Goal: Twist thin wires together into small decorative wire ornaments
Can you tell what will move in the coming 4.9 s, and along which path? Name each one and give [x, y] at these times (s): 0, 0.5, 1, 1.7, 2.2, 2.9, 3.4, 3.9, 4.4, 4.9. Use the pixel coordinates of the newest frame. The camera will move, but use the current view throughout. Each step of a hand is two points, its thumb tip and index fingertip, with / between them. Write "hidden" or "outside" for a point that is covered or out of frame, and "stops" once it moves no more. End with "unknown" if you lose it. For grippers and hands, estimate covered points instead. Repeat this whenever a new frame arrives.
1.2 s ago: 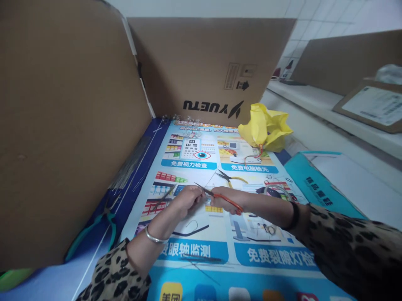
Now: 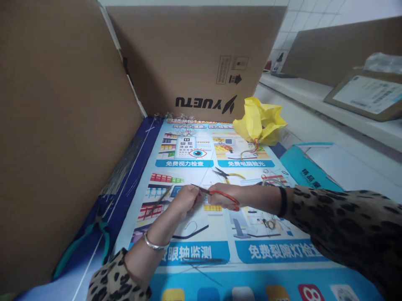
red-handled scissors: [217, 195] [257, 170] [268, 165] [272, 168] stops
thin silver wire: [202, 189] [206, 189] [207, 198] [203, 176] [198, 166] [205, 171] [209, 178] [205, 182] stops
bunch of short dark wires: [201, 261] [201, 261] [201, 261] [201, 261] [201, 261] [201, 261] [201, 261] [216, 271] [203, 268] [216, 268]
left hand: [199, 192]/[200, 198] [205, 191]/[207, 199] [201, 208]/[206, 209] [201, 216]/[206, 213] [199, 208]/[207, 204] [191, 195]/[194, 193] [199, 216]/[207, 213] [217, 265]/[228, 253] [195, 285]/[202, 250] [203, 260]/[203, 266]
right hand: [213, 205]/[218, 203] [256, 178]/[247, 170] [275, 168]/[264, 163] [208, 166]/[209, 168] [206, 162]/[206, 164] [214, 172]/[213, 173] [216, 181]/[214, 180] [214, 185]/[212, 185] stops

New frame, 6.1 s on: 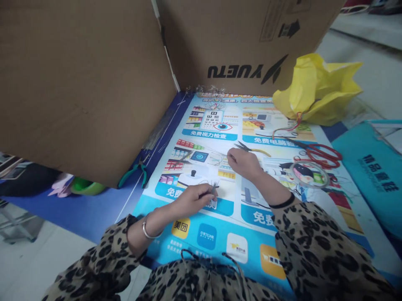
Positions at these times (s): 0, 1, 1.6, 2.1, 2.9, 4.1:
thin silver wire: [222, 154] [222, 153] [222, 151] [214, 148] [209, 159] [220, 144]
bunch of short dark wires: [214, 191] [238, 218] [229, 213] stops
left hand: [212, 195]/[216, 201] [225, 219]/[226, 219] [210, 152]/[211, 154] [192, 147]/[190, 150] [183, 154]/[182, 157] [189, 146]/[186, 149]
right hand: [231, 157]/[230, 158] [231, 157]/[229, 157] [232, 154]/[230, 156] [238, 151]/[237, 156] [234, 161]/[231, 165] [254, 146]/[251, 150]

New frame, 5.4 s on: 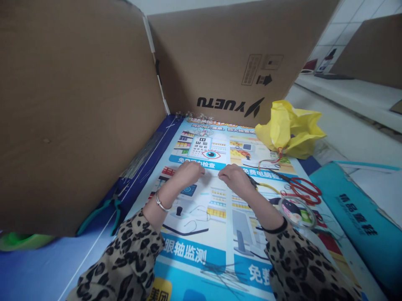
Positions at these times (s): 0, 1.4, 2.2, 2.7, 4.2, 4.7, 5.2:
thin silver wire: [212, 173] [221, 174] [219, 172] [218, 170] [217, 169] [216, 172] [217, 172]
left hand: [202, 174]/[200, 178] [205, 176]/[203, 178] [205, 175]/[203, 176] [201, 171]/[203, 172] [212, 162]/[209, 164] stops
right hand: [221, 175]/[219, 179] [236, 172]/[234, 175] [233, 177]/[231, 180] [233, 173]/[229, 176] [226, 165]/[233, 164] [222, 167]/[227, 168] [222, 168]/[227, 168]

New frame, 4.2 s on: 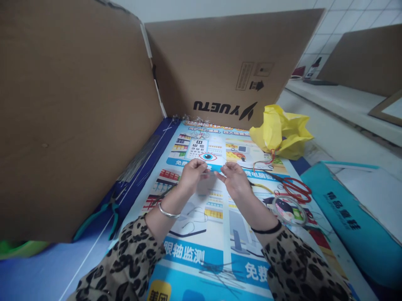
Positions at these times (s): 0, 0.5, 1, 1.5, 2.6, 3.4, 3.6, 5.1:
yellow-handled pliers: [256, 187] [256, 187] [256, 187] [256, 187] [256, 187] [256, 187] [254, 187] [243, 189]
thin silver wire: [214, 171] [212, 173] [214, 174] [213, 172] [222, 175] [226, 192] [226, 187] [226, 175]
left hand: [209, 165]/[206, 166] [208, 164]/[204, 167] [209, 167]/[206, 169] [210, 168]/[204, 164] [211, 182]/[214, 183] [221, 193]/[218, 194] [223, 185]/[220, 190] [222, 177]/[226, 178]
right hand: [222, 167]/[229, 166] [218, 169]/[223, 169] [219, 170]/[223, 169] [221, 169]/[226, 168] [248, 162]/[250, 162] [264, 203]/[264, 188] [260, 204]/[258, 185] [238, 191]/[238, 190]

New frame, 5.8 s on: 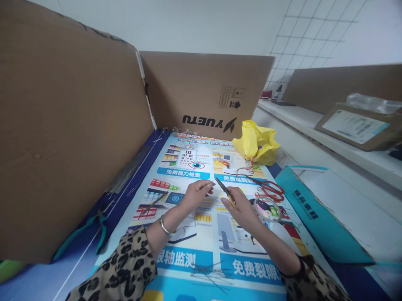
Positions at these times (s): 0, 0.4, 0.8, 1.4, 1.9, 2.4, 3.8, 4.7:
yellow-handled pliers: [227, 192] [228, 193] [226, 194] [225, 200] [236, 210] [256, 227] [262, 229] [245, 240]
thin silver wire: [214, 182] [215, 183] [214, 182] [213, 186] [223, 190] [238, 190] [254, 189] [256, 195]
left hand: [212, 185]/[215, 186] [212, 186]/[215, 187] [211, 186]/[214, 187] [206, 187]/[215, 186] [217, 190]/[220, 190] [237, 193]/[236, 191] [256, 188]/[250, 190] [259, 197]/[253, 198]
right hand: [224, 198]/[224, 191] [225, 197]/[225, 192] [225, 201]/[223, 198] [229, 205]/[224, 210] [242, 217]/[233, 222] [265, 232]/[254, 237] [268, 244]/[261, 229] [266, 206]/[261, 206]

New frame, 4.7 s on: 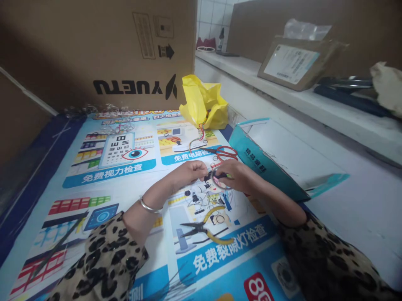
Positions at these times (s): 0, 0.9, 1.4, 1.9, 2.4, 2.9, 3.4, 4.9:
thin silver wire: [208, 171] [210, 172] [210, 173] [213, 166] [218, 163] [218, 162] [216, 164] [214, 167]
left hand: [211, 173]/[206, 176] [211, 175]/[208, 179] [209, 176]/[207, 179] [213, 169]/[210, 173] [218, 164]/[216, 170] [216, 164]/[216, 170] [214, 165]/[214, 170] [214, 163]/[213, 171]
right hand: [221, 178]/[217, 179] [223, 171]/[221, 174] [217, 172]/[221, 177] [221, 165]/[221, 169] [226, 161]/[227, 166] [225, 162]/[227, 167] [223, 163]/[223, 167] [220, 172]/[221, 175]

